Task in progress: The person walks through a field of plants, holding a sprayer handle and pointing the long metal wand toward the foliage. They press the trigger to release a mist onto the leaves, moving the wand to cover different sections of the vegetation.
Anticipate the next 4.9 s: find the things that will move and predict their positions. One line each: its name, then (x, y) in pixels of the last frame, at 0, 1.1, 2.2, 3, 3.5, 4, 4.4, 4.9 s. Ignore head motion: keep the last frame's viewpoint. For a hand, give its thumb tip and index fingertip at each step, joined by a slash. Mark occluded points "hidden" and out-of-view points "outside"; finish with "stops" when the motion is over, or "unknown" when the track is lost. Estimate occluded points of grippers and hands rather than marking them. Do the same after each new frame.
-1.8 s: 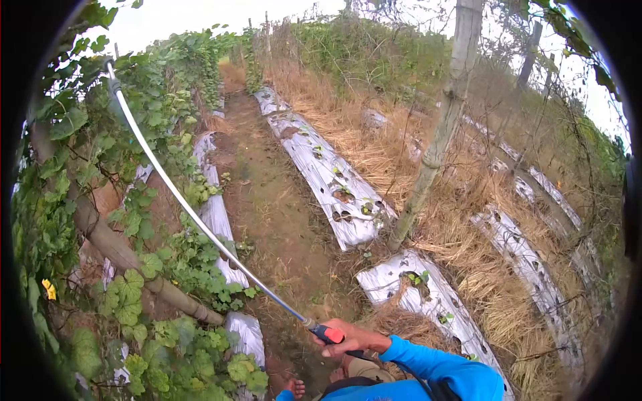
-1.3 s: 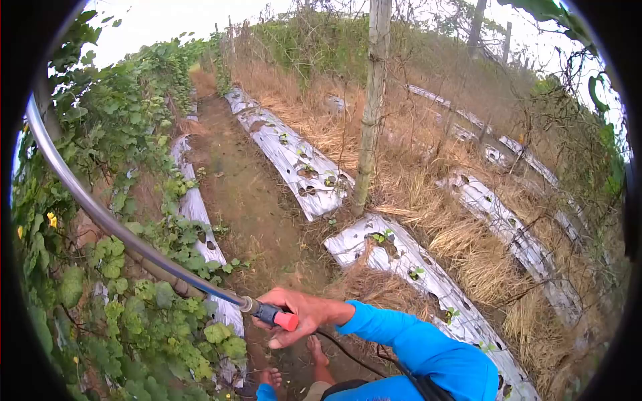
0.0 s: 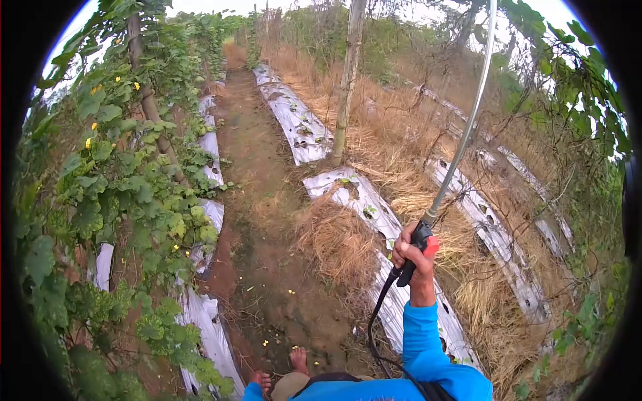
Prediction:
metal sprayer wand with black and red handle: (453, 165) outside hidden hidden hidden hidden hidden hidden
left hand: (262, 372)/(268, 375) outside outside unknown
right hand: (403, 245)/(409, 241) outside unknown

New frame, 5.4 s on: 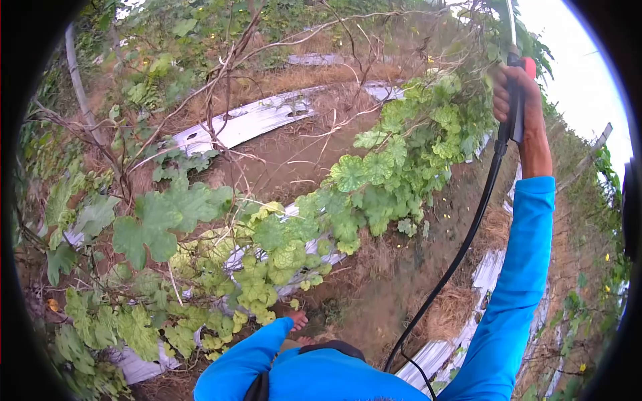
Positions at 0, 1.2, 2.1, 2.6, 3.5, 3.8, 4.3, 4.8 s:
metal sprayer wand with black and red handle: (513, 35) (542, 384) outside outside hidden hidden hidden hidden
left hand: (305, 312)/(308, 321) (310, 364)/(305, 373) (257, 388)/(252, 391) (218, 387)/(216, 390) outside outside outside outside
right hand: (505, 66)/(505, 82) outside outside outside unknown

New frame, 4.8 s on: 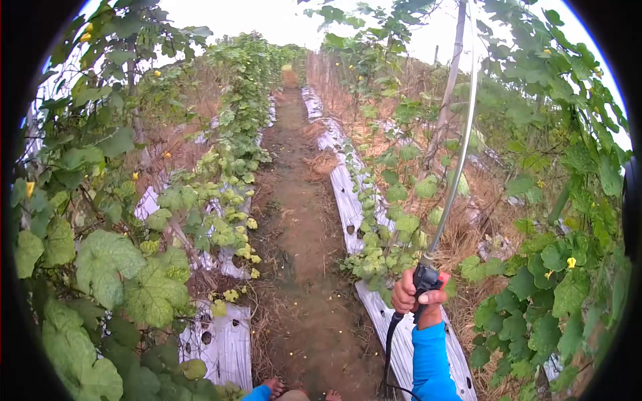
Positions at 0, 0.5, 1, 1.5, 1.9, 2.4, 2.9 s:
metal sprayer wand with black and red handle: (450, 200) (388, 347) outside hidden hidden hidden hidden
left hand: (276, 378)/(282, 385) outside outside outside outside unknown
right hand: (426, 299)/(416, 291) outside unknown

